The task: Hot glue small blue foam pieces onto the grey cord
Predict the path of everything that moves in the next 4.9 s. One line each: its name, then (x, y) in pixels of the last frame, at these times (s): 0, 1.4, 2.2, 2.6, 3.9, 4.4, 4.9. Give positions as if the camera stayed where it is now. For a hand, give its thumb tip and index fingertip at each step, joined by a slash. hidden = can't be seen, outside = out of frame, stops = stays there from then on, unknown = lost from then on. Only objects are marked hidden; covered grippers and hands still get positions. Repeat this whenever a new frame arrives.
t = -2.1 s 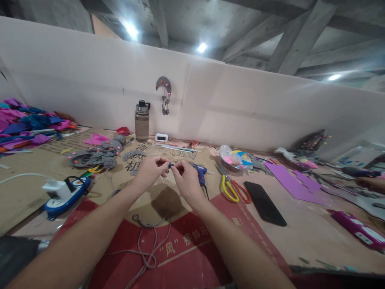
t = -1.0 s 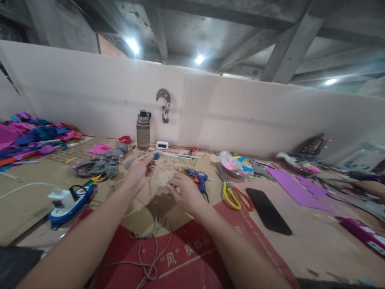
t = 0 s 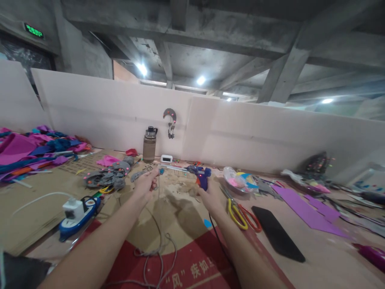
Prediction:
blue hot glue gun: (201, 174) (183, 182) (183, 182) (183, 182) (187, 180) (186, 181) (191, 178)
small blue foam piece: (161, 171) (167, 176) stops
left hand: (160, 170)/(159, 173) (167, 174)/(166, 177) (166, 174)/(166, 176) (166, 174)/(166, 176) (163, 173)/(161, 175) (166, 174)/(164, 175) (165, 172)/(164, 173)
right hand: (199, 187)/(199, 179) (183, 193)/(180, 191) (183, 193)/(180, 189) (183, 194)/(181, 189) (185, 192)/(183, 189) (184, 193)/(183, 189) (190, 188)/(188, 182)

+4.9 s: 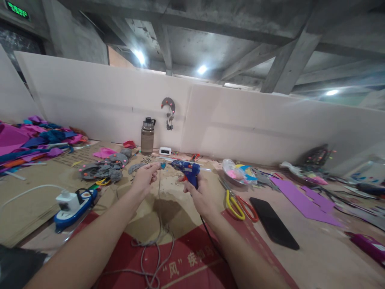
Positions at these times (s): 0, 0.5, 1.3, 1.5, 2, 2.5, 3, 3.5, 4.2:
blue hot glue gun: (188, 170) (195, 182) (200, 187) stops
grey cord: (155, 244) (153, 245) (153, 250) stops
small blue foam piece: (163, 165) (166, 166) (168, 169) (168, 169) (168, 171) (170, 172) stops
left hand: (162, 165)/(161, 165) (163, 165)/(164, 164) (166, 167)/(167, 166) (166, 167)/(167, 166) (167, 167)/(168, 168) (169, 169)/(169, 172) (169, 167)/(172, 169) (173, 172)/(173, 172) (171, 172)/(170, 174)
right hand: (187, 180)/(186, 175) (197, 181)/(201, 184) (171, 169)/(171, 170) (172, 169)/(171, 169) (172, 169)/(171, 171) (173, 170)/(176, 165) (176, 169)/(175, 174) stops

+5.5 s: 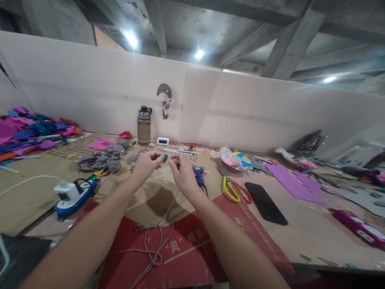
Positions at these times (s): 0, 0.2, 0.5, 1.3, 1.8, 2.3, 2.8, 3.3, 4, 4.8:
blue hot glue gun: (199, 173) (199, 173) (199, 173) (194, 170) (194, 157) (199, 156) (193, 160) (186, 164) stops
grey cord: (155, 234) (154, 234) (152, 235) (153, 229) (153, 226) (156, 226) stops
small blue foam piece: (165, 158) (160, 153) (153, 147) (159, 150) (160, 152) (162, 154) (159, 152) (163, 155) (166, 155) (166, 156)
left hand: (166, 156)/(165, 159) (159, 152)/(160, 154) (154, 148)/(153, 148) (158, 150)/(157, 150) (160, 153)/(159, 154) (162, 154)/(160, 154) (159, 152)/(158, 155) (163, 154)/(162, 156) (166, 155)/(164, 158) (166, 156)/(165, 158)
right hand: (171, 161)/(170, 159) (166, 164)/(164, 169) (150, 180)/(157, 188) (194, 175)/(195, 176) (189, 167)/(190, 164) (191, 167)/(193, 159) (189, 169)/(185, 166) (184, 173)/(182, 171) stops

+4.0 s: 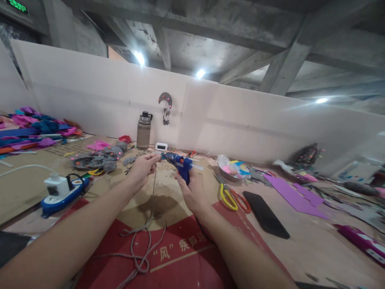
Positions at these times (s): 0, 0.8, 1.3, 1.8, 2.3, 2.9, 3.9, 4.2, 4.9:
blue hot glue gun: (181, 164) (181, 164) (181, 165) (182, 165) (182, 165) (182, 164) (185, 171) (174, 177) (174, 177)
grey cord: (145, 230) (145, 231) (145, 231) (145, 231) (145, 231) (145, 231) (144, 231) (144, 232) (141, 243)
small blue foam piece: (163, 156) (163, 156) (163, 157) (164, 157) (163, 157) (164, 157) (163, 156) (169, 160) (171, 165)
left hand: (162, 155)/(161, 158) (162, 156)/(161, 159) (163, 156)/(162, 159) (163, 156)/(162, 159) (163, 156)/(162, 159) (163, 157)/(162, 159) (163, 157)/(162, 159) (167, 160)/(167, 160) (170, 164)/(170, 165)
right hand: (179, 175)/(178, 169) (179, 175)/(178, 172) (179, 175)/(179, 172) (180, 175)/(179, 172) (179, 176)/(179, 172) (180, 175)/(179, 172) (185, 175)/(186, 180) (181, 171)/(183, 170) (175, 165)/(175, 166)

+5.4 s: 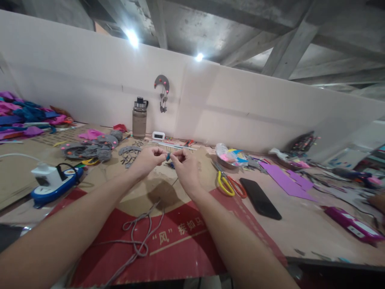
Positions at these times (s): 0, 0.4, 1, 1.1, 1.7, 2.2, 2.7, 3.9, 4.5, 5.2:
blue hot glue gun: (171, 165) (171, 165) (171, 165) (171, 165) (171, 165) (171, 165) (171, 165) (171, 165) (171, 165) (187, 150)
grey cord: (141, 230) (141, 229) (142, 230) (141, 231) (140, 232) (140, 231) (140, 231) (140, 231) (144, 224) (144, 222)
small blue foam piece: (168, 157) (169, 159) (170, 159) (170, 160) (167, 157) (169, 157) (171, 158) (169, 156) (151, 135) (149, 136)
left hand: (169, 156)/(168, 157) (168, 158)/(167, 160) (170, 155)/(172, 156) (171, 159)/(173, 157) (164, 157)/(166, 159) (169, 156)/(169, 158) (172, 158)/(174, 157) (170, 155)/(171, 155) (150, 135)/(149, 135) (149, 137)/(148, 138)
right hand: (173, 155)/(173, 157) (172, 156)/(172, 155) (175, 157)/(173, 158) (174, 158)/(172, 158) (171, 160)/(171, 151) (173, 156)/(171, 158) (175, 156)/(174, 159) (172, 156)/(170, 159) (184, 150)/(183, 153) (183, 162)/(183, 162)

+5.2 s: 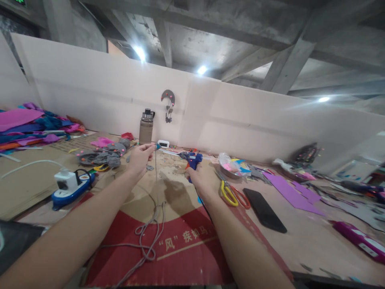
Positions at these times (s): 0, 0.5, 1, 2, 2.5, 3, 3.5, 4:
blue hot glue gun: (192, 160) (186, 152) (183, 161) stops
small blue foam piece: (158, 146) (158, 150) (163, 152) (164, 153) (165, 154) (165, 155) (164, 153) (164, 152)
left hand: (158, 147)/(157, 148) (158, 148)/(157, 151) (163, 151)/(161, 154) stops
right hand: (189, 171)/(188, 171) (183, 161)/(181, 158) (178, 168)/(178, 166) stops

